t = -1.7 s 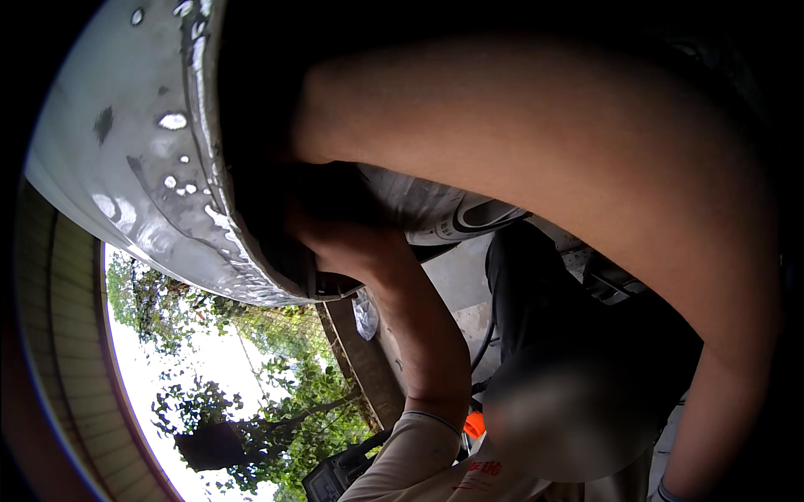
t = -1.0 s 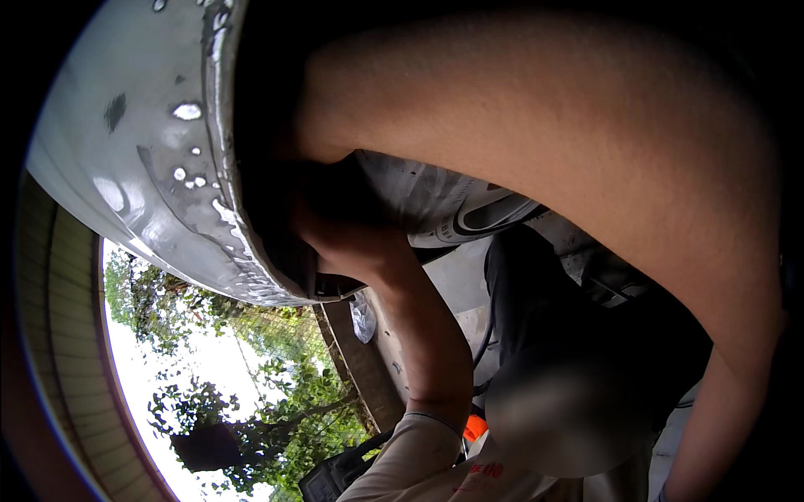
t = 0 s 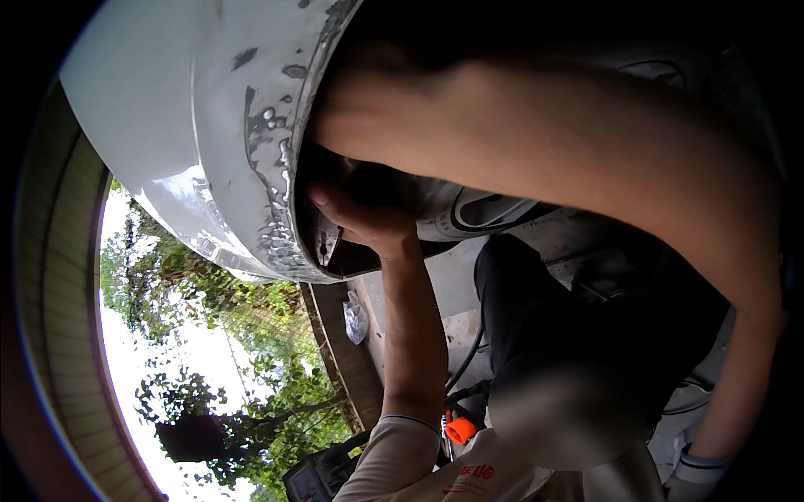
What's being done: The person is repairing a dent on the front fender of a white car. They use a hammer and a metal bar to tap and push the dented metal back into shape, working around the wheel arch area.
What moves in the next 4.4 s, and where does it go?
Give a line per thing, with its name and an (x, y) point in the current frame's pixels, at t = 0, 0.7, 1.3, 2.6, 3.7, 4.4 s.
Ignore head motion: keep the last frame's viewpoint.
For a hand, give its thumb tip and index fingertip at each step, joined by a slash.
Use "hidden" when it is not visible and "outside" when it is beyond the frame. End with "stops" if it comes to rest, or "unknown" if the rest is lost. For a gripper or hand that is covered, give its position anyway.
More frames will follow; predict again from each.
body hammer with metal handle: hidden (547, 323) (517, 322) (379, 257) (360, 257) (366, 260)
left hand: (324, 193)/(322, 140) (450, 232)/(395, 206) (446, 272)/(419, 239) (307, 254)/(180, 204) (306, 257)/(177, 207) unknown
right hand: (591, 178)/(583, 134) (645, 260)/(643, 228) (572, 307)/(583, 303) (393, 295)/(376, 320) (379, 286)/(370, 327) (372, 291)/(370, 330)

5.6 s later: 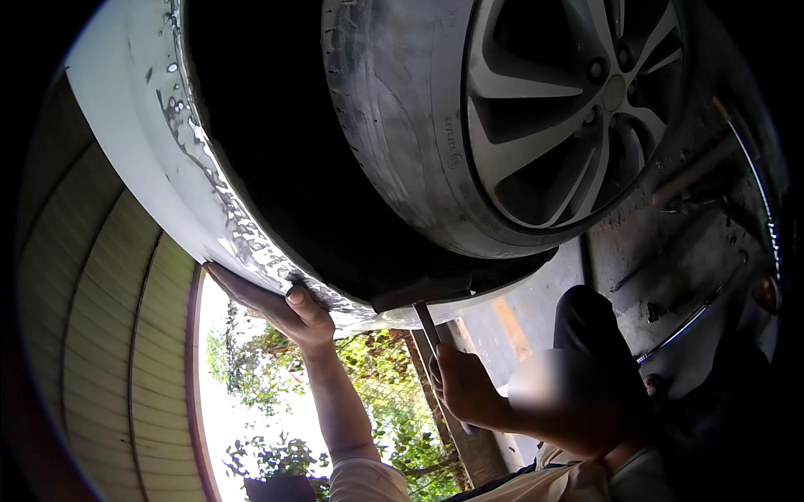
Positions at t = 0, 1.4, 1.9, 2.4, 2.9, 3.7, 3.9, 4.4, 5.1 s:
body hammer with metal handle: (425, 319) (439, 306) (435, 304) (396, 292) (398, 287) (422, 304) (418, 304) (403, 288) (391, 268)
left hand: (293, 298)/(214, 264) (283, 297)/(213, 265) (282, 294)/(213, 264) (276, 297)/(214, 264) (275, 298)/(213, 265) (287, 291)/(219, 266) (287, 287)/(219, 263) (284, 292)/(217, 265) (286, 253)/(195, 248)
right hand: (440, 344)/(445, 379) (450, 329)/(463, 372) (429, 336)/(438, 368) (419, 315)/(435, 367) (417, 316)/(429, 365) (420, 332)/(435, 354) (426, 336)/(436, 359) (415, 313)/(421, 359) (411, 295)/(410, 347)

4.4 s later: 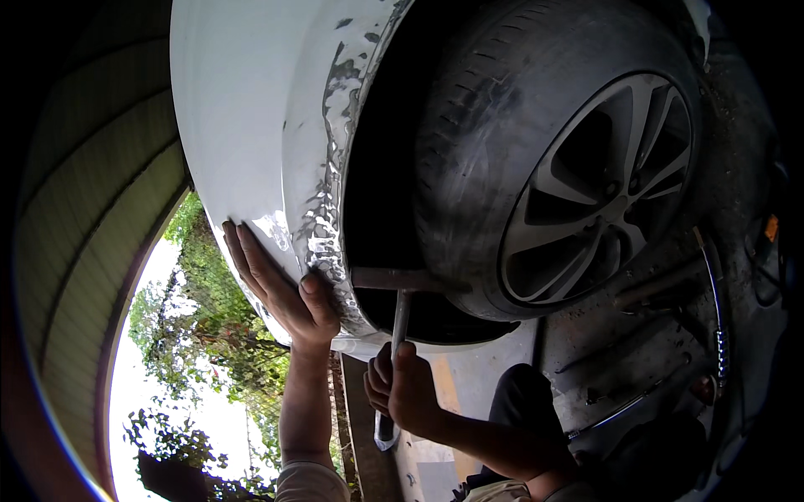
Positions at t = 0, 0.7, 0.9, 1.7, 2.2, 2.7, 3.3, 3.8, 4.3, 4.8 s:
body hammer with metal handle: (401, 314) (403, 291) (406, 261) (434, 239) (434, 188) (459, 208) (405, 219) (375, 168) (389, 180) (426, 232)
left hand: (309, 279)/(240, 225) (334, 244)/(229, 197) (313, 242)/(233, 195) (301, 244)/(235, 195) (304, 244)/(238, 196) unknown
right hand: (408, 339)/(396, 383) (419, 320)/(395, 368) (421, 294)/(396, 350) (438, 272)/(397, 339) (472, 225)/(411, 292) (467, 237)/(407, 296) (428, 248)/(378, 308) (407, 201)/(363, 274) (413, 215)/(367, 288) (436, 276)/(395, 336)

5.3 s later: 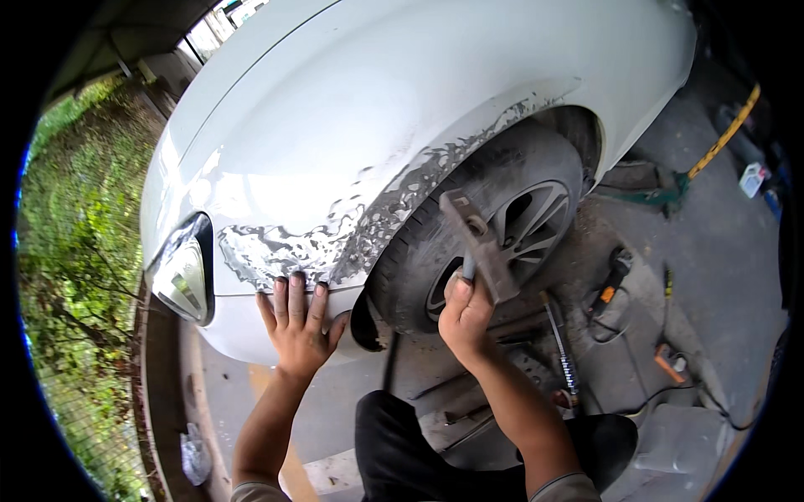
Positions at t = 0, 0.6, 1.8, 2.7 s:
body hammer with metal handle: (472, 257) (525, 252) (498, 408) (498, 408)
left hand: (342, 315)/(315, 281) (352, 312)/(334, 288) (361, 321)/(295, 314) (368, 364)/(324, 333)
right hand: (456, 272)/(451, 276) (526, 265)/(501, 281) (530, 384)/(530, 383) (480, 401)/(476, 401)

